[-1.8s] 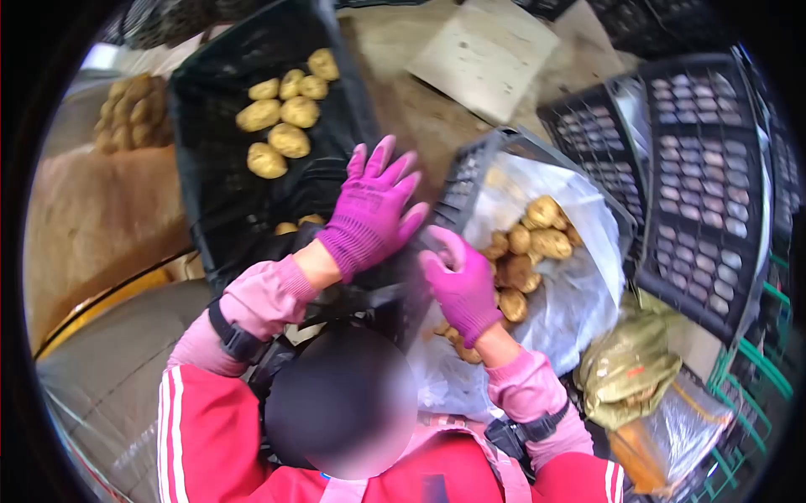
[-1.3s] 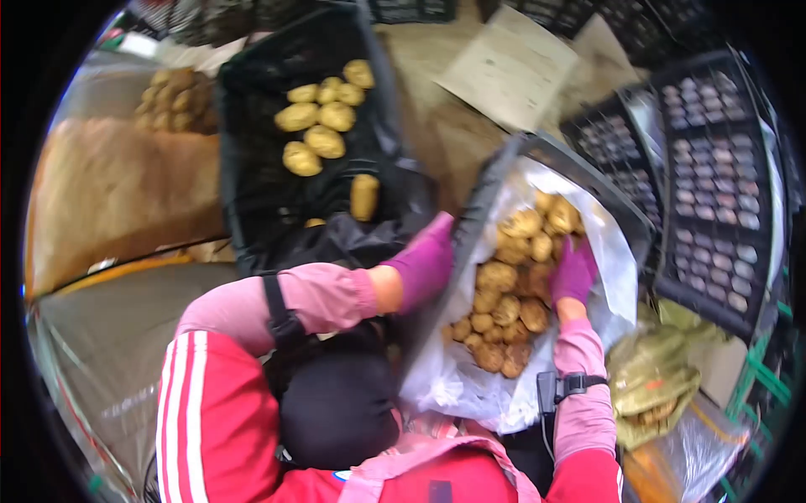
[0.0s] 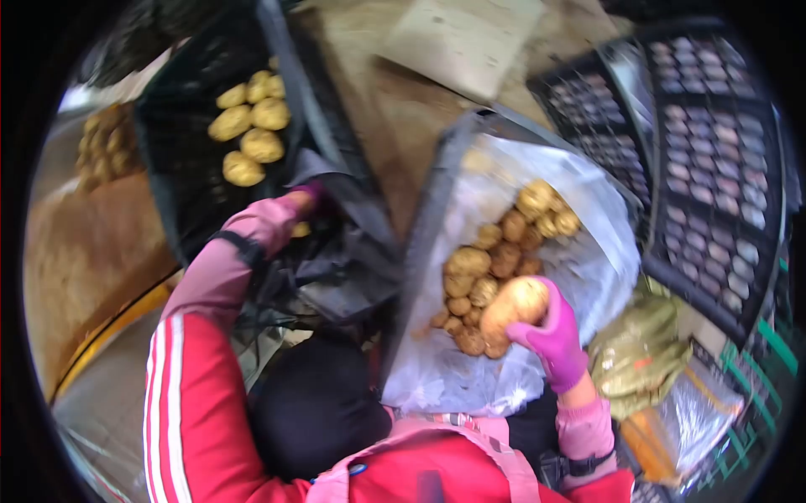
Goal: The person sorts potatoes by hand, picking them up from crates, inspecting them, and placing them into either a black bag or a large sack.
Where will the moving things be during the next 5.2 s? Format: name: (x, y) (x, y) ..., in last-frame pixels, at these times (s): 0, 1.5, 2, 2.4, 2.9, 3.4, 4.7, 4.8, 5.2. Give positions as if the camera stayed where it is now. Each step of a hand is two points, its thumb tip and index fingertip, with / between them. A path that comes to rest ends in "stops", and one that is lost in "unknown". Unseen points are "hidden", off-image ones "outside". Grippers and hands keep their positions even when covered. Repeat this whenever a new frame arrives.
black crate liner bag: (264, 176) (264, 176) (264, 176) (264, 176) (264, 176) (238, 206) (229, 160) (226, 156) (223, 138)
large long potato: (514, 311) outside outside outside outside (217, 248) (300, 214) stops
left hand: (340, 215)/(334, 201) (626, 457)/(613, 420) outside/(657, 429) outside/(654, 450) (630, 500)/(627, 399) (211, 213)/(223, 218) (336, 139)/(335, 130) (343, 149)/(341, 140) (396, 176)/(392, 134)
right hand: (507, 328)/(524, 283) outside/(661, 467) (645, 502)/(665, 458) (577, 479)/(677, 452) (606, 421)/(616, 369) (325, 233)/(331, 215) (380, 265)/(411, 263) (388, 234)/(413, 218) (244, 27)/outside

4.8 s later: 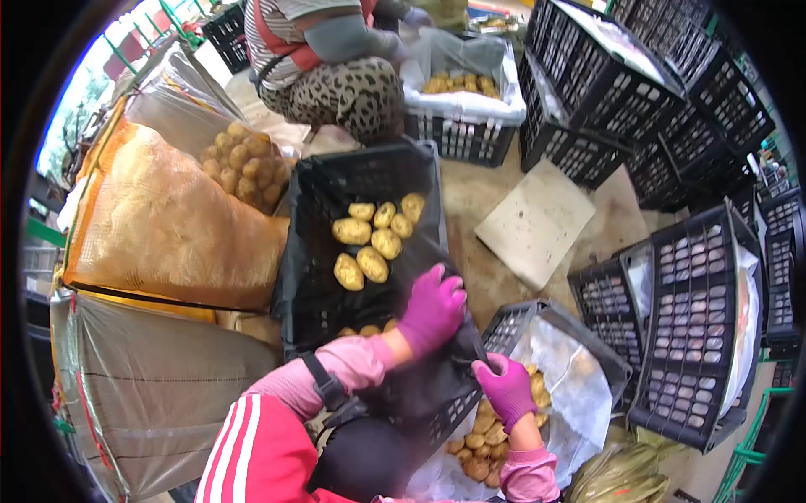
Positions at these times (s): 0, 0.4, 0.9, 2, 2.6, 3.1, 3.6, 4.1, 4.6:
black crate liner bag: (371, 264) (365, 247) (371, 253) (375, 253) (372, 268) (378, 294) (371, 270) stops
smooth pale oval potato: hidden hidden hidden hidden hidden hidden (518, 358) outside outside
left hand: (461, 303)/(462, 296) (484, 330)/(491, 303) (479, 326)/(484, 314) (474, 346)/(470, 339) (475, 364)/(472, 362) (458, 385)/(459, 378) (434, 425)/(426, 420) outside (576, 499)/(584, 475)
right hand: (473, 362)/(485, 358) (423, 182)/(452, 157) (439, 154)/(443, 153) (443, 149)/(450, 153) (449, 209)/(458, 217) (549, 391)/(552, 382) (508, 374)/(523, 348) outside outside/(611, 495)

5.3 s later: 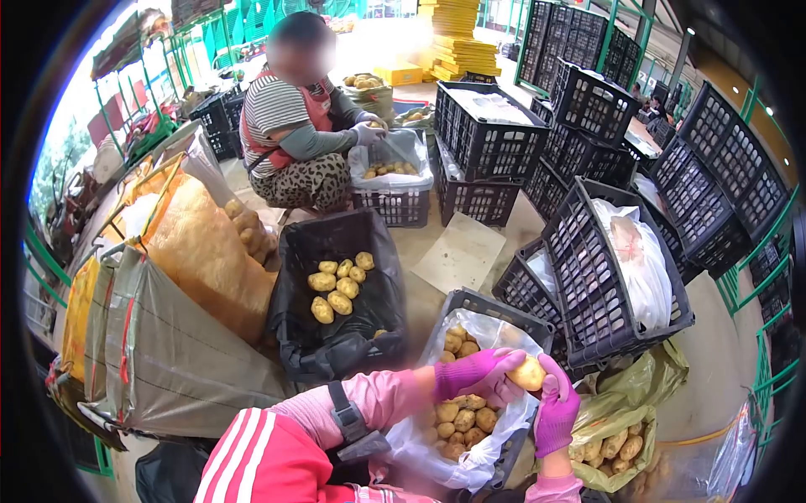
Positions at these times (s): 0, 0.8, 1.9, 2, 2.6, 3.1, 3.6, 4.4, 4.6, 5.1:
smooth pale oval potato: (525, 371) (521, 357) (339, 325) (341, 328) (322, 345) (322, 340) stops
blemished yellow potato: hidden hidden hidden hidden hidden hidden (484, 361) (465, 370) (483, 361) (528, 379)
speckled oval potato: hidden hidden hidden hidden hidden hidden (451, 389) (451, 389) (451, 389) (485, 394)
left hand: (523, 356)/(530, 365) (520, 369)/(525, 334) (343, 323)/(338, 317) (343, 325)/(339, 319) (324, 340)/(324, 340) (331, 330)/(326, 328) (387, 359)/(408, 343) (390, 358)/(403, 349) (394, 357)/(410, 345) (508, 371)/(528, 373)
right hand: (550, 375)/(544, 362) (553, 355)/(540, 343) (377, 355)/(367, 339) (379, 359)/(372, 351) (388, 370)/(379, 361) (382, 370)/(377, 360) (458, 377)/(466, 365) (453, 373)/(468, 373) (479, 369)/(480, 362) (520, 401)/(526, 371)

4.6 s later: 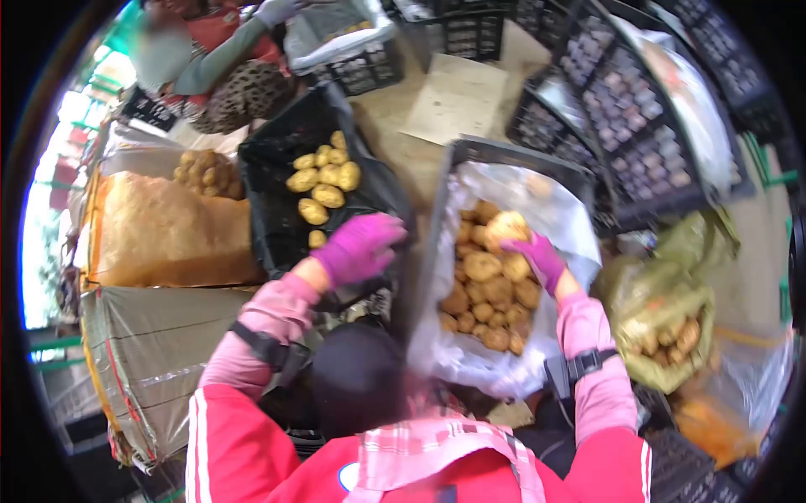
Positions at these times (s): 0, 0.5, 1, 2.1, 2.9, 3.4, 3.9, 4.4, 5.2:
blemished yellow potato: (508, 231) (579, 290) (583, 274) (575, 252) (335, 211) (374, 205) stops
speckled oval potato: (482, 265) (519, 277) (495, 289) (546, 308) (546, 263) (532, 262) (501, 251) (490, 252) (309, 179)
left hand: (388, 254)/(404, 233) (545, 278)/(577, 272) (546, 234)/(565, 283) (585, 290)/(573, 218) (336, 225)/(341, 202) (366, 201)/(361, 198) (444, 263)/(452, 227) (480, 265)/(494, 243) (307, 176)/(304, 157)
right hand: (504, 245)/(505, 232) (568, 337)/(574, 274) (583, 288)/(601, 235) (623, 251)/(609, 232) (524, 232)/(525, 226) (510, 227)/(520, 217) (498, 291)/(538, 199) (513, 313)/(530, 226) (393, 193)/(421, 147)

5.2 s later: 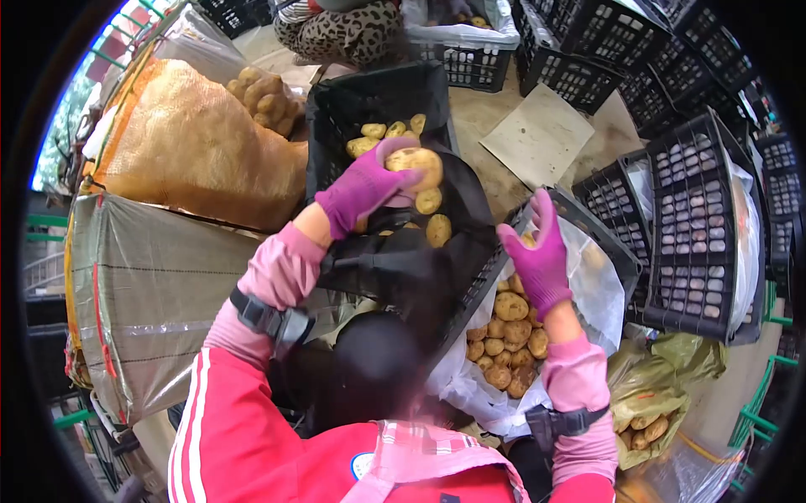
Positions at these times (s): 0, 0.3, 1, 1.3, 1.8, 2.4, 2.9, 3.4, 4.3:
black crate liner bag: (397, 195) (391, 174) (392, 167) (393, 170) (393, 172) (395, 168) (397, 170) (392, 182) (392, 182)
speckled oval potato: (413, 169) (411, 161) (426, 170) (429, 171) stops
left hand: (425, 169)/(419, 142) (416, 170)/(411, 152) (438, 171)/(432, 163) (469, 143)/(439, 122) (483, 172)/(476, 160) (494, 218)/(492, 220) (492, 236)/(490, 232) (548, 294)/(561, 256) (108, 308)/(124, 255)
right hand: (502, 229)/(540, 194) (480, 184)/(489, 180) (485, 191)/(485, 187) (477, 201)/(479, 201) (493, 161)/(501, 153) (464, 110)/(470, 116) (512, 293)/(526, 273) (598, 314)/(577, 287) (678, 490)/(727, 436)

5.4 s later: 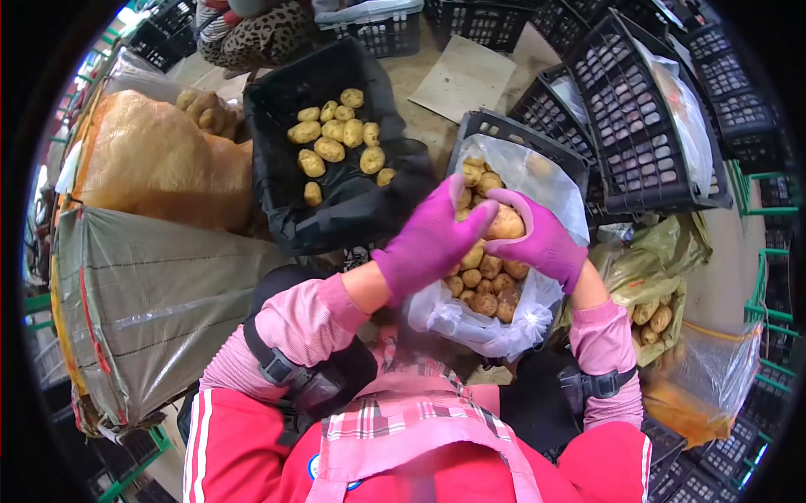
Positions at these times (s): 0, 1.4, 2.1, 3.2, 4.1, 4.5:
black crate liner bag: (334, 151) (334, 151) (326, 126) (331, 141) stops
golden oval potato: (500, 223) (495, 193) (344, 107) hidden hidden hidden
large round potato: hidden hidden hidden (472, 228) (541, 241) (550, 233)
left hand: (493, 209)/(472, 180) (491, 165)/(514, 166) (353, 103)/(339, 96) (472, 181)/(475, 148) (532, 214)/(534, 201) (532, 216)/(541, 193)
right hand: (488, 249)/(493, 196) (486, 198)/(502, 157) (398, 158)/(406, 137) (475, 241)/(478, 216) (540, 267)/(563, 214) (548, 267)/(584, 211)

